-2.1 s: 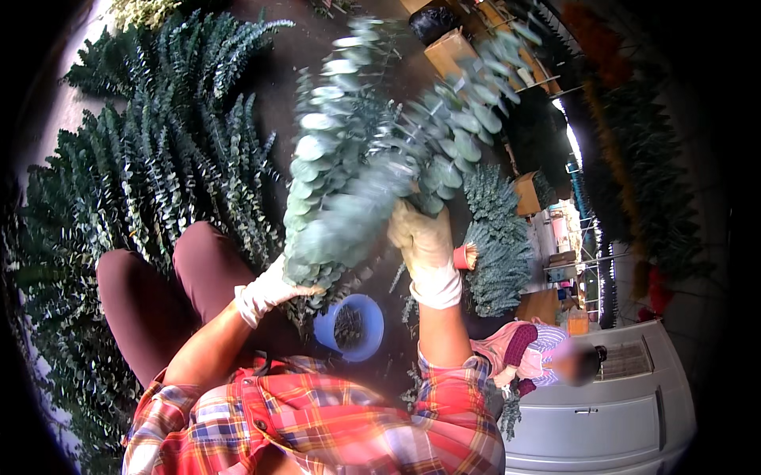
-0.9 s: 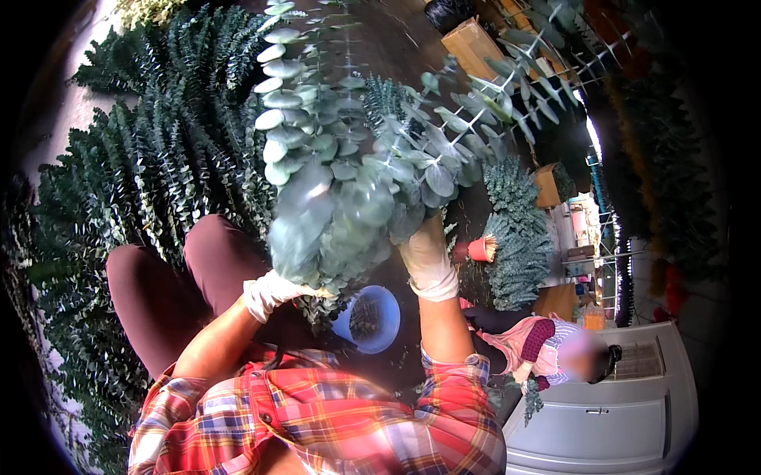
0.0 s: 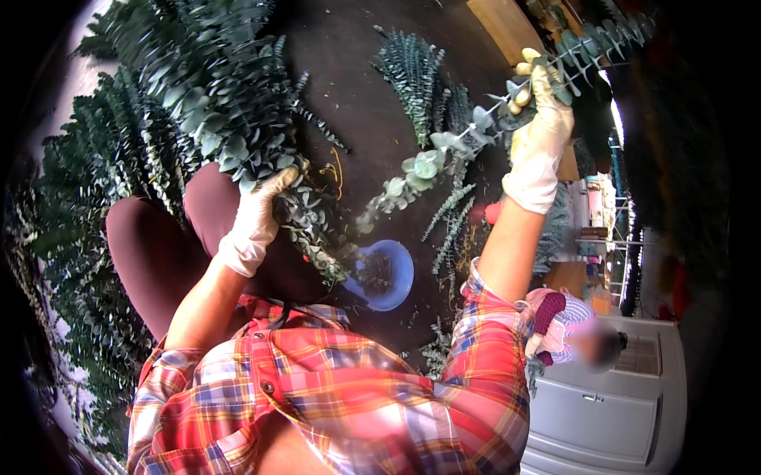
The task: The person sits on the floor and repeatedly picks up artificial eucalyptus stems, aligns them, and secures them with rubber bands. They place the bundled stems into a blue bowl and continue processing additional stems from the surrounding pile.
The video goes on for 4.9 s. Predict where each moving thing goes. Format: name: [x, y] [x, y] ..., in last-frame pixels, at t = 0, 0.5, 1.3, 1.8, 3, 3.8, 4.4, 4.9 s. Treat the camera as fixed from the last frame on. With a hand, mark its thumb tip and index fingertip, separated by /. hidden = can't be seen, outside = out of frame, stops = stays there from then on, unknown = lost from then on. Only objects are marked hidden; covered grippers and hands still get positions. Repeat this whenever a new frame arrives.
bunch of eucalyptus stems: [238, 119] [321, 99] [318, 109] [323, 124] [165, 120] [326, 27] [340, 109] [341, 130]
single eucalyptus stem: hidden hidden [387, 95] [405, 123] [412, 135] hidden hidden hidden
left hand: [291, 171]/[296, 158] [325, 200]/[317, 176] [349, 210]/[333, 159] [334, 170]/[341, 151] [134, 99]/[141, 95] [346, 88]/[333, 65] [354, 168]/[356, 136] [344, 187]/[359, 166]
right hand: [541, 68]/[531, 56] [348, 85]/[346, 84] [335, 149]/[333, 139] [363, 146]/[359, 119] [480, 116]/[438, 97] [302, 76]/[336, 35] [381, 140]/[379, 130] [381, 132]/[366, 122]

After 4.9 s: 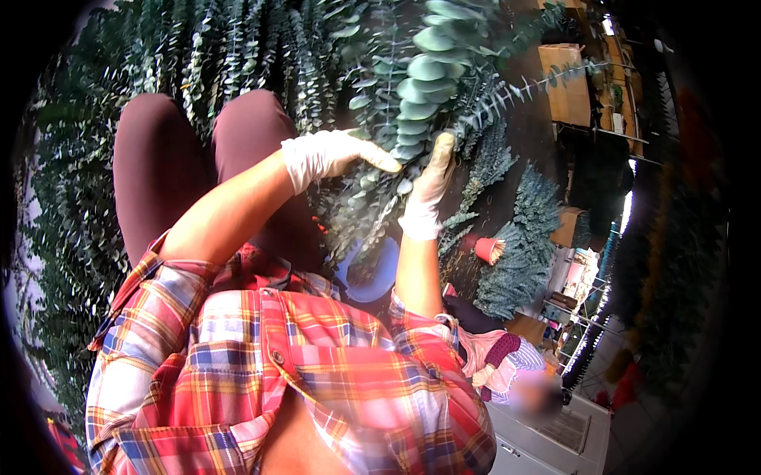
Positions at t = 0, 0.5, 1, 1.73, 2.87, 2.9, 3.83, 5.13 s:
bunch of eucalyptus stems: [407, 119] [399, 103] [410, 111] [401, 104] [411, 94] [411, 94] [383, 110] [364, 27]
pair of eucalyptus stems: hidden hidden hidden hidden [484, 151] [485, 147] [475, 137] [471, 154]
left hand: [386, 174]/[408, 159] [401, 150]/[415, 129] [397, 175]/[413, 160] [388, 178]/[401, 160] [390, 165]/[397, 139] [387, 164]/[394, 137] [386, 160]/[403, 158] [386, 101]/[386, 76]
right hand: [446, 139]/[430, 122] [420, 126]/[430, 103] [436, 146]/[449, 124] [407, 142]/[419, 127] [427, 144]/[445, 136] [432, 140]/[448, 130] [489, 153]/[465, 143] [404, 127]/[410, 110]

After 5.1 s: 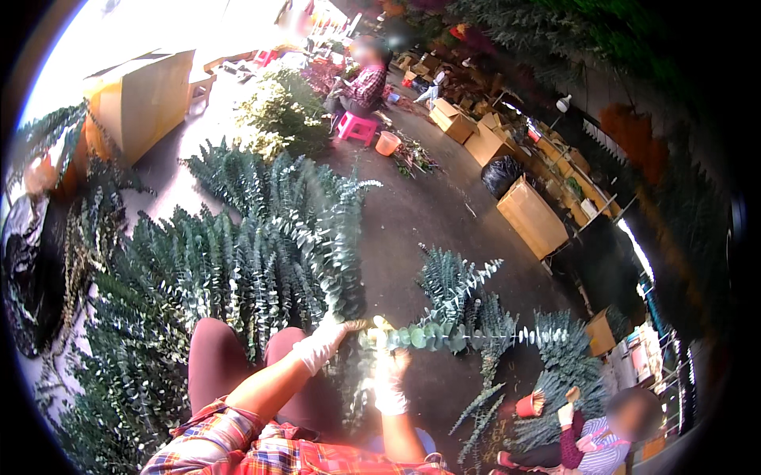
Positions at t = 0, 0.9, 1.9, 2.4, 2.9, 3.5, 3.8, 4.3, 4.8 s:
bunch of eucalyptus stems: [341, 279] [244, 224] [405, 271] [421, 311] [415, 314] [407, 316] [388, 309] [374, 297] [264, 270]
pair of eucalyptus stems: [428, 337] [499, 337] hidden hidden hidden hidden hidden hidden hidden
single eucalyptus stem: hidden hidden hidden hidden [485, 291] [483, 313] [509, 308] [541, 311] [486, 284]
left hand: [367, 324]/[365, 308] [260, 244]/[255, 235] [382, 310]/[382, 302] [395, 349]/[401, 340] [399, 343]/[396, 336] [394, 345]/[393, 338] [380, 339]/[378, 324] [360, 323]/[361, 316] [266, 260]/[272, 256]
right hand: [379, 337]/[380, 325] [489, 325]/[487, 314] [412, 296]/[413, 286] [435, 333]/[438, 323] [467, 349]/[493, 324] [454, 321]/[456, 315] [560, 296]/[553, 287] [626, 308]/[620, 292] [538, 254]/[529, 243]

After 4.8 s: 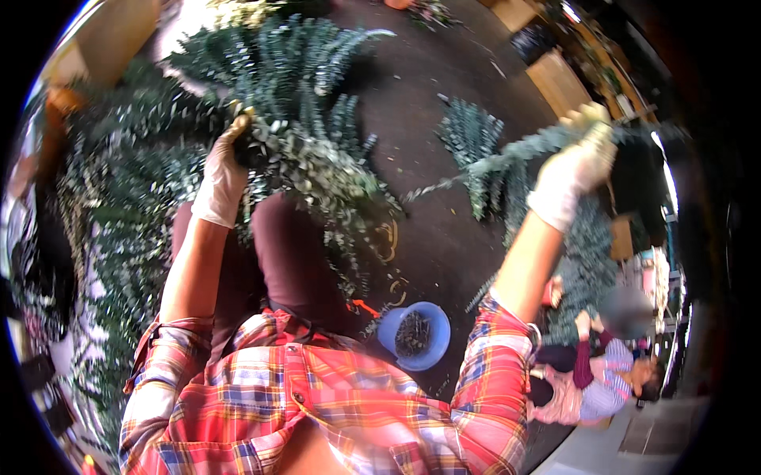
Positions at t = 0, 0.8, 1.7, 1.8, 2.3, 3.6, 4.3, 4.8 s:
bunch of eucalyptus stems: [244, 131] [387, 133] [356, 100] [176, 128] outside hidden hidden hidden
small bunch of eucalyptus stems: hidden hidden hidden hidden hidden [292, 150] [233, 153] [196, 166]
left hand: [244, 118]/[252, 112] [393, 175]/[398, 172] [372, 192]/[372, 175] [226, 161]/[226, 150] [125, 469]/[126, 456] [141, 252]/[143, 261] [237, 167]/[241, 163] [200, 163]/[203, 164]
right hand: [606, 124]/[594, 107] [373, 220]/[384, 209] [341, 217]/[354, 198] [248, 224]/[248, 177] [185, 228]/[177, 220] [306, 148]/[305, 150] [231, 134]/[235, 132] [251, 123]/[250, 122]

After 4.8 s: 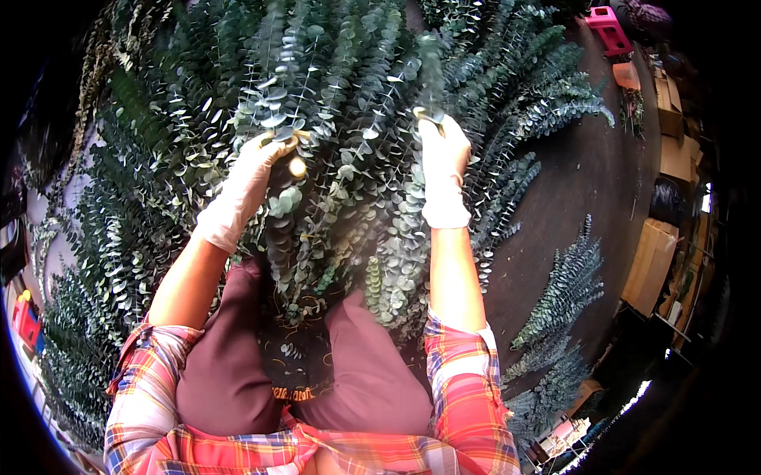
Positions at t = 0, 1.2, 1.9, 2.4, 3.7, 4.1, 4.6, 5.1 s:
large heap of eucalyptus stems: [321, 131] [321, 131] [321, 131] [321, 131] [321, 131] [321, 131] [278, 167] [284, 170]
small bunch of eucalyptus stems: [283, 137] [470, 315] [560, 407] hidden hidden hidden hidden hidden
left hand: [294, 141]/[299, 137] [401, 359]/[428, 339] [409, 420]/[430, 401] unknown
right hand: [419, 121]/[419, 115] [407, 332]/[410, 311] [442, 463]/[464, 451] [487, 337]/[495, 300] [500, 227]/[501, 229] [503, 208]/[499, 214] [487, 185]/[482, 189] [491, 194]/[483, 196]

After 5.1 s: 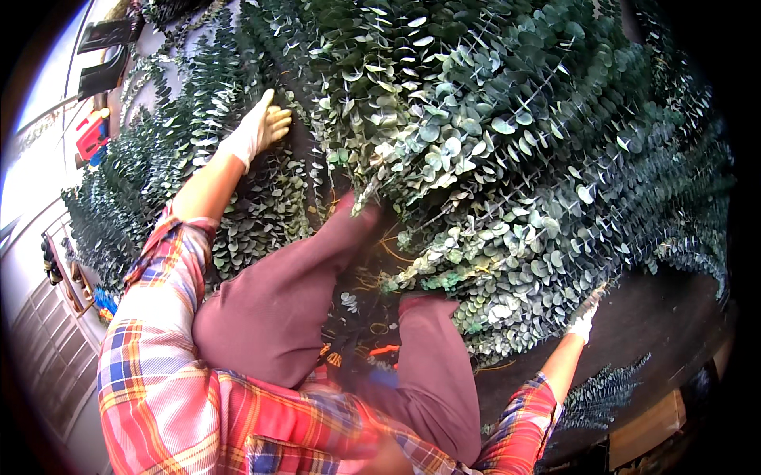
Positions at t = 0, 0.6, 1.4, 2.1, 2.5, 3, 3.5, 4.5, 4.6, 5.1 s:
large heap of eucalyptus stems: [476, 148] [478, 150] [509, 128] [606, 158] [669, 369] [508, 422] [480, 409] stops
loose eucalyptus stem: hidden hidden hidden hidden hidden hidden [469, 323] [505, 361] [510, 464] [437, 469]
left hand: [275, 85]/[284, 104] [292, 100]/[296, 105] [448, 80]/[456, 84] [676, 143]/[659, 156] unknown
right hand: [608, 289]/[599, 281] [610, 288]/[600, 274] [587, 204]/[575, 183] [665, 256]/[674, 224] unknown

